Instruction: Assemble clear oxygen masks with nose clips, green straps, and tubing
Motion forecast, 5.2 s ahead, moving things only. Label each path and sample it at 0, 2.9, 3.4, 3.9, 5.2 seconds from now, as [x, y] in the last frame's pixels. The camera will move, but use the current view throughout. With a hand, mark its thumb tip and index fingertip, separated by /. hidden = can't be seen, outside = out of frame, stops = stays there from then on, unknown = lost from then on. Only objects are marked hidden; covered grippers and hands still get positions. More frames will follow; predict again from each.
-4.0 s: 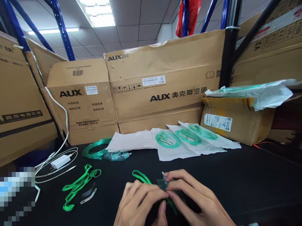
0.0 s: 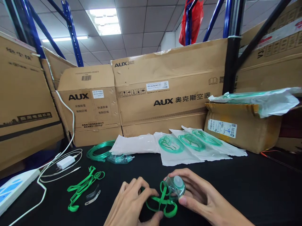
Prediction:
clear oxygen mask: [175, 187] [168, 192] [168, 194] [168, 195] [199, 171]
green elastic strap: [162, 202] [143, 201] [143, 201] [143, 201] [184, 178]
coiled green tubing: [102, 152] [102, 149] [98, 145] [100, 147] [152, 190]
left hand: [149, 207]/[156, 197] [93, 150]/[91, 147] [89, 139]/[86, 136] [97, 141]/[95, 139] [138, 164]/[136, 164]
right hand: [177, 194]/[168, 179] [166, 206]/[161, 181] [167, 206]/[161, 181] [167, 207]/[160, 182] [194, 174]/[189, 162]

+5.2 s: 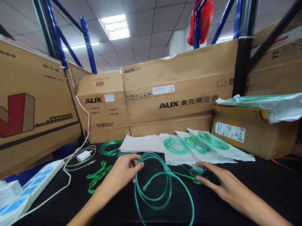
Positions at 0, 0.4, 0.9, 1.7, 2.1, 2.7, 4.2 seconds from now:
clear oxygen mask: [200, 171] [198, 172] [204, 173] [204, 173] [204, 173] [204, 173] [177, 190]
green elastic strap: [185, 176] [183, 173] [185, 173] [189, 172] [189, 172] [189, 172] [195, 176]
coiled green tubing: [156, 185] [159, 190] [158, 178] [152, 182] [155, 186] hidden [148, 185]
left hand: [144, 161]/[142, 161] [151, 176]/[150, 174] [147, 175]/[151, 174] [142, 195]/[146, 198] [148, 202]/[149, 207] unknown
right hand: [195, 174]/[191, 163] [192, 168]/[185, 161] [176, 175]/[163, 165] [165, 183]/[159, 184] [166, 193]/[166, 197] [177, 184]/[170, 177] [168, 202]/[162, 182]

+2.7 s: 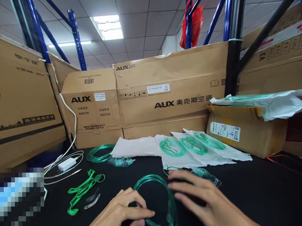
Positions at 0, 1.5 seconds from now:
clear oxygen mask: [207, 177] [179, 201]
green elastic strap: [174, 169] [199, 182]
right hand: [178, 193]/[169, 184] [168, 217]/[160, 191]

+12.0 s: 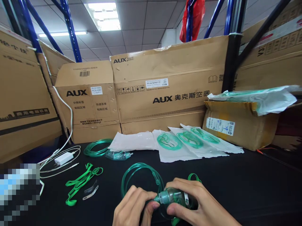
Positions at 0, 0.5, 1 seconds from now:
right hand: [162, 209]/[164, 198] [161, 213]/[163, 196] [171, 213]/[162, 192]

